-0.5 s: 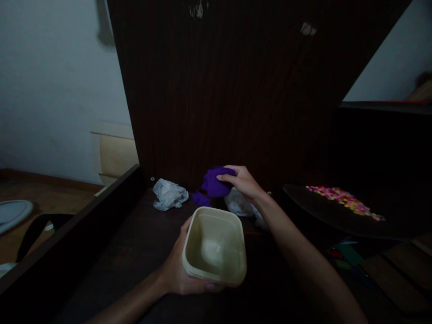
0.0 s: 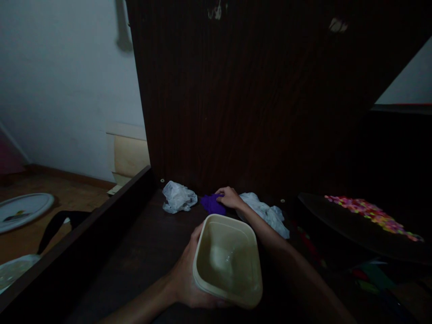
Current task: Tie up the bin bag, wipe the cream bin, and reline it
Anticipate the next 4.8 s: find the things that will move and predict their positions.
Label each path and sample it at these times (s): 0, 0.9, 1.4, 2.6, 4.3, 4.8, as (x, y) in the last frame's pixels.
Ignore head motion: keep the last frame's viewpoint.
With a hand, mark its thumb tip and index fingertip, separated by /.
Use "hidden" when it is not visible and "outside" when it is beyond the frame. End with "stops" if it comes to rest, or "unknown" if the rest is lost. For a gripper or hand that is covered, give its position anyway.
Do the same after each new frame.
cream plastic bin: (227, 260) (227, 250) (225, 249) (227, 250) (241, 291) (241, 291)
white plastic bag: (178, 197) (178, 197) (178, 197) (178, 197) (182, 200) (187, 181)
left hand: (224, 321)/(208, 223) (231, 290)/(207, 220) (226, 287)/(208, 221) (178, 219)/(180, 205) (179, 206)/(175, 210) (175, 183)/(174, 184)
right hand: (211, 192)/(212, 194) (264, 296)/(242, 213) (241, 298)/(240, 225) (240, 295)/(240, 227) unknown

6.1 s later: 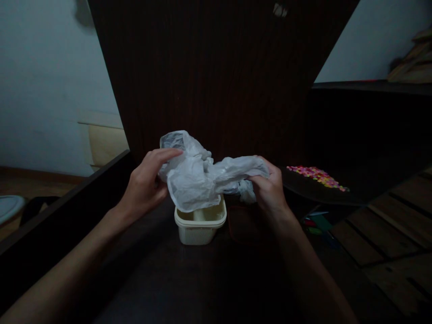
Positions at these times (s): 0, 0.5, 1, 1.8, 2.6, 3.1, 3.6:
white plastic bag: (200, 174) (209, 173) (202, 192) (194, 208) (197, 155) (191, 166) (198, 169)
left hand: (176, 176)/(183, 158) (161, 152)/(154, 176) (159, 189)/(140, 204) (179, 207)/(185, 173) (170, 128)/(147, 120) unknown
right hand: (244, 175)/(246, 169) (262, 155)/(259, 156) (256, 164)/(254, 158) (206, 253)/(201, 200) (252, 155)/(243, 140) (249, 143)/(245, 140) (262, 184)/(250, 187)

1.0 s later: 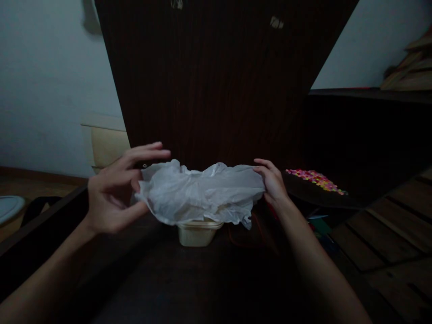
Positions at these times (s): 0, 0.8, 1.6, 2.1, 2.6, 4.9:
white plastic bag: (201, 193) (193, 208) (197, 157) (191, 168) (198, 171) (182, 219)
left hand: (160, 189)/(141, 203) (179, 208)/(185, 174) (171, 132)/(150, 123) unknown
right hand: (254, 167)/(253, 161) (205, 253)/(200, 201) (250, 157)/(242, 143) (247, 146)/(243, 143) (259, 186)/(248, 189) (198, 206)/(187, 212)

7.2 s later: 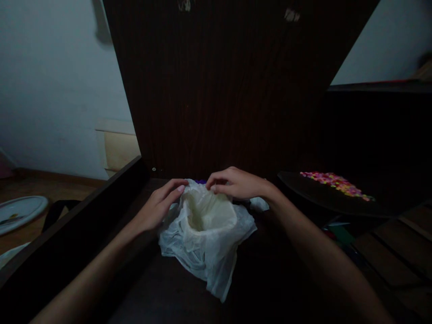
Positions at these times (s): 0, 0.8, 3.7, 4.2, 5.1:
left hand: (186, 186)/(190, 184) (190, 200)/(186, 204) unknown
right hand: (212, 190)/(205, 193) (216, 185)/(212, 186) (266, 224)/(258, 242) (234, 248)/(228, 228) (206, 245)/(204, 242)

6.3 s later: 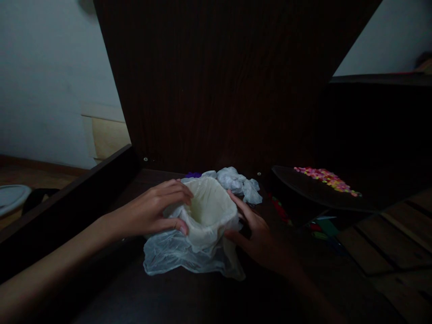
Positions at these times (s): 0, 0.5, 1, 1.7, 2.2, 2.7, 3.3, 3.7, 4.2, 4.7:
white plastic bag: (199, 230) (198, 232) (198, 231) (197, 233) hidden hidden (218, 230) (204, 238) (196, 236) (196, 236)
red-brown bin rim ring: (256, 227) (256, 227) (256, 227) (256, 227) (256, 227) (256, 229) (304, 176) (214, 190) (203, 201) (207, 202)
left hand: (189, 232)/(191, 210) (203, 184)/(207, 178) (199, 186)/(204, 183) (203, 223)/(208, 222) unknown
right hand: (224, 233)/(228, 193) (215, 186)/(203, 175) (208, 190)/(202, 174) (259, 221)/(253, 207) (258, 264)/(246, 218) (270, 248)/(264, 250) (317, 206)/(311, 206) (236, 209)/(234, 217) (225, 220)/(225, 229) (228, 222)/(221, 190)

